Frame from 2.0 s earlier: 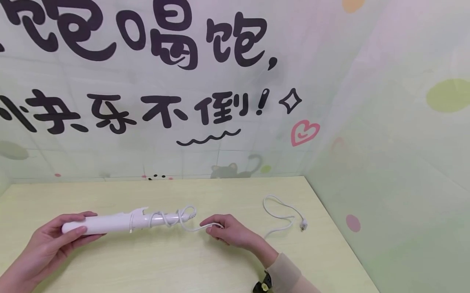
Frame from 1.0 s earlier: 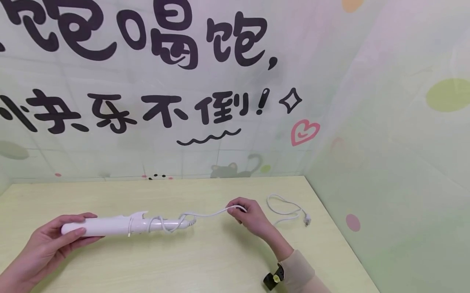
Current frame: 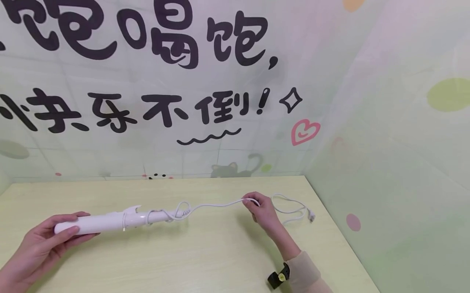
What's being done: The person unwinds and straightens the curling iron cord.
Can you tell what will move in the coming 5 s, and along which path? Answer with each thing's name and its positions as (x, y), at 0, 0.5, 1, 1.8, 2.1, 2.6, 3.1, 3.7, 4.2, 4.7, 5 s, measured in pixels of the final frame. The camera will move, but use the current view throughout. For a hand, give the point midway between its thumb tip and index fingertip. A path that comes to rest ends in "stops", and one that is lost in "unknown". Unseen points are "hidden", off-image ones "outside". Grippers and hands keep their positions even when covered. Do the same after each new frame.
white curling iron: (120, 221) (118, 219) (118, 221) (119, 221) (119, 221) (119, 223) (121, 222) (111, 221) stops
white power cord with plug: (247, 199) (238, 213) (234, 221) (236, 233) (235, 234) (232, 228) (232, 210) (244, 194) (244, 202) (240, 217) (240, 227)
left hand: (71, 222) (70, 220) (69, 222) (70, 223) (70, 223) (71, 224) (74, 223) (59, 222) stops
right hand: (236, 201) (230, 212) (226, 204) (196, 213) (193, 217) (201, 222) (217, 208) (237, 197) (237, 203) (232, 214) (228, 212)

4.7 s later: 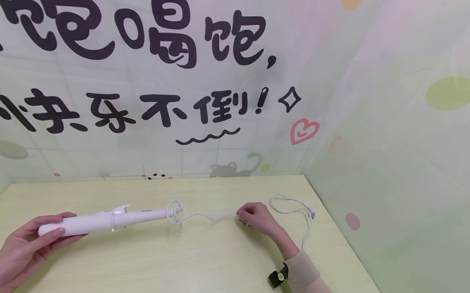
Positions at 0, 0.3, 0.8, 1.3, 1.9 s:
white curling iron: (108, 221) (108, 222) (109, 223) (110, 222) (96, 227)
white power cord with plug: (239, 216) (239, 227) (256, 231) (258, 236) (257, 224)
left hand: (58, 222) (57, 223) (57, 224) (59, 223) (44, 225)
right hand: (231, 214) (227, 212) (197, 211) (192, 223) (204, 213)

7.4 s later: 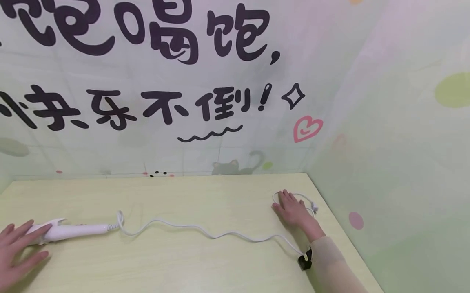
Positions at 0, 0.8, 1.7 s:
right hand: (271, 197) (273, 190) (296, 195)

